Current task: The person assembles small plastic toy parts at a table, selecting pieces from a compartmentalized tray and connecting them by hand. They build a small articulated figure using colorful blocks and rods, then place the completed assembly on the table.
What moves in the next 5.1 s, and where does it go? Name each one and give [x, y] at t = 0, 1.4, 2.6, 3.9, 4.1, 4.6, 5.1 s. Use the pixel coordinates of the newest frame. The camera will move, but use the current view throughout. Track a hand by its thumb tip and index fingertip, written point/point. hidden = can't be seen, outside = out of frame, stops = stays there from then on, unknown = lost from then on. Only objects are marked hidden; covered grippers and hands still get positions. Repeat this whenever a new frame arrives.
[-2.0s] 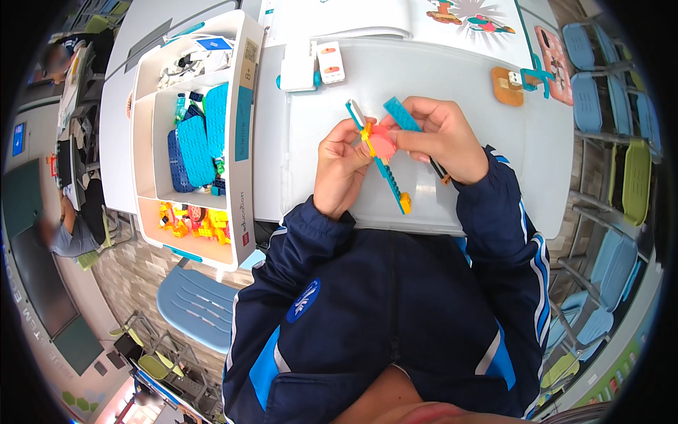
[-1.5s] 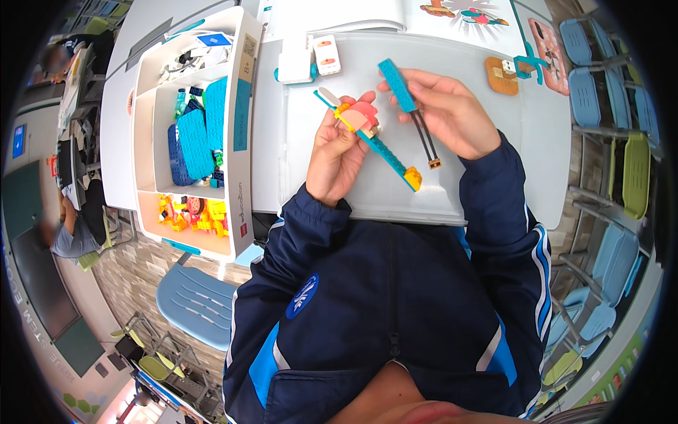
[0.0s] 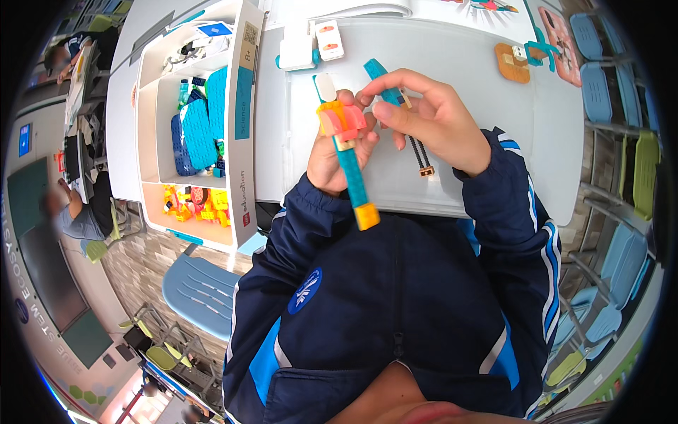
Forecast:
long teal brick assembly with pink and yellow pieces: [344, 152] [362, 125] [379, 109] [388, 111] [381, 102] [377, 98] [372, 105]
teal brick assembly with two black ribbed rods: [403, 114] [410, 107] [400, 100] [373, 107] [364, 103] [355, 104] [345, 105]
left hand: [346, 124]/[342, 97] [359, 132]/[364, 109] [349, 114]/[330, 96] [352, 111]/[350, 97] [345, 112]/[339, 96] [336, 111]/[326, 96] [324, 109]/[313, 94]
right hand: [377, 110]/[363, 98] [375, 139]/[375, 110] [406, 109]/[385, 64] [431, 116]/[426, 97] [431, 115]/[423, 96] [430, 111]/[411, 89] [430, 106]/[407, 88]

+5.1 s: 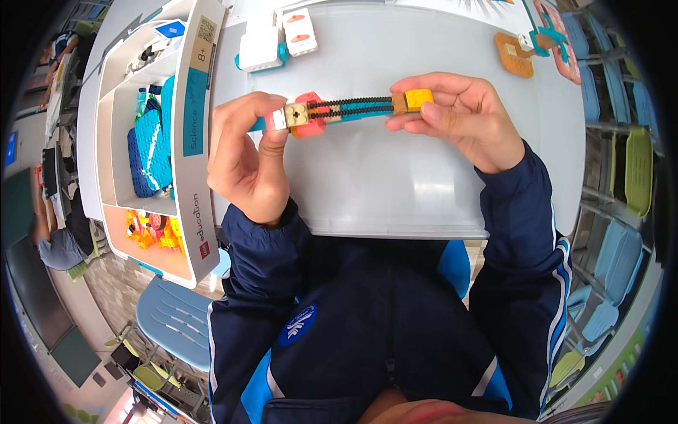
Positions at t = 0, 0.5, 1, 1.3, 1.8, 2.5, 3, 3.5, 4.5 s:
long teal brick assembly with pink and yellow pieces: [347, 111] [351, 115] [351, 116] [354, 120] [359, 124] [357, 103] [363, 69] [360, 82] [358, 92]
teal brick assembly with two black ribbed rods: [311, 112] [325, 113] [335, 114] [340, 112] [338, 107] [326, 117] [377, 36] [370, 53] [349, 115]
left hand: [285, 118]/[270, 99] [290, 119]/[286, 102] [294, 126]/[315, 101] [312, 119]/[311, 94] [319, 119]/[288, 90] [308, 124]/[280, 97] [308, 122]/[249, 61] [308, 116]/[280, 70] [336, 141]/[301, 105]
right hand: [422, 109]/[392, 88] [409, 117]/[394, 98] [406, 113]/[393, 99] [411, 113]/[396, 97] [418, 95]/[400, 86] [429, 112]/[418, 95] [441, 75]/[410, 70] [433, 80]/[404, 74] [434, 100]/[418, 85]

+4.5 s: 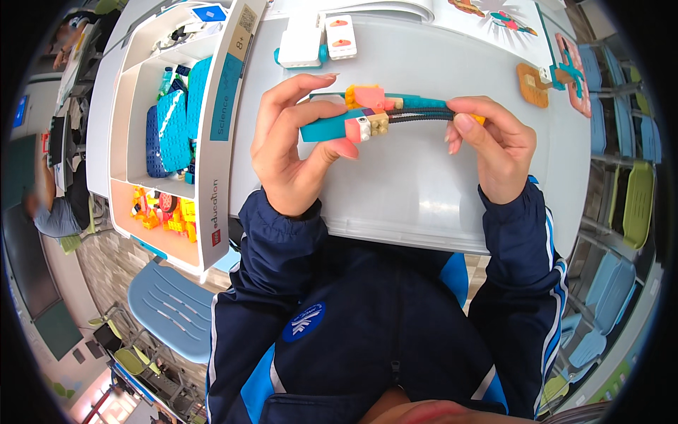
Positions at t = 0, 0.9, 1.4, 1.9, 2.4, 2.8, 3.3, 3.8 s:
long teal brick assembly with pink and yellow pieces: [394, 103] [396, 107] [408, 110] [438, 101] [431, 85] stops
teal brick assembly with two black ribbed rods: [382, 123] [387, 131] [401, 94] [427, 85] [425, 75] [423, 75] [428, 79] [428, 81]
left hand: [369, 146]/[339, 107] [330, 123]/[327, 88] [330, 110]/[344, 87] [374, 131]/[391, 90] [366, 128]/[390, 92] [360, 127]/[381, 96] [360, 127]/[383, 88] [360, 124]/[386, 93]
right hand: [460, 119]/[447, 104] [470, 120]/[459, 103] [476, 84]/[455, 79] [487, 78]/[473, 76] [478, 69]/[472, 62] [475, 72]/[469, 65] [474, 74]/[470, 65] [471, 81]/[468, 64]

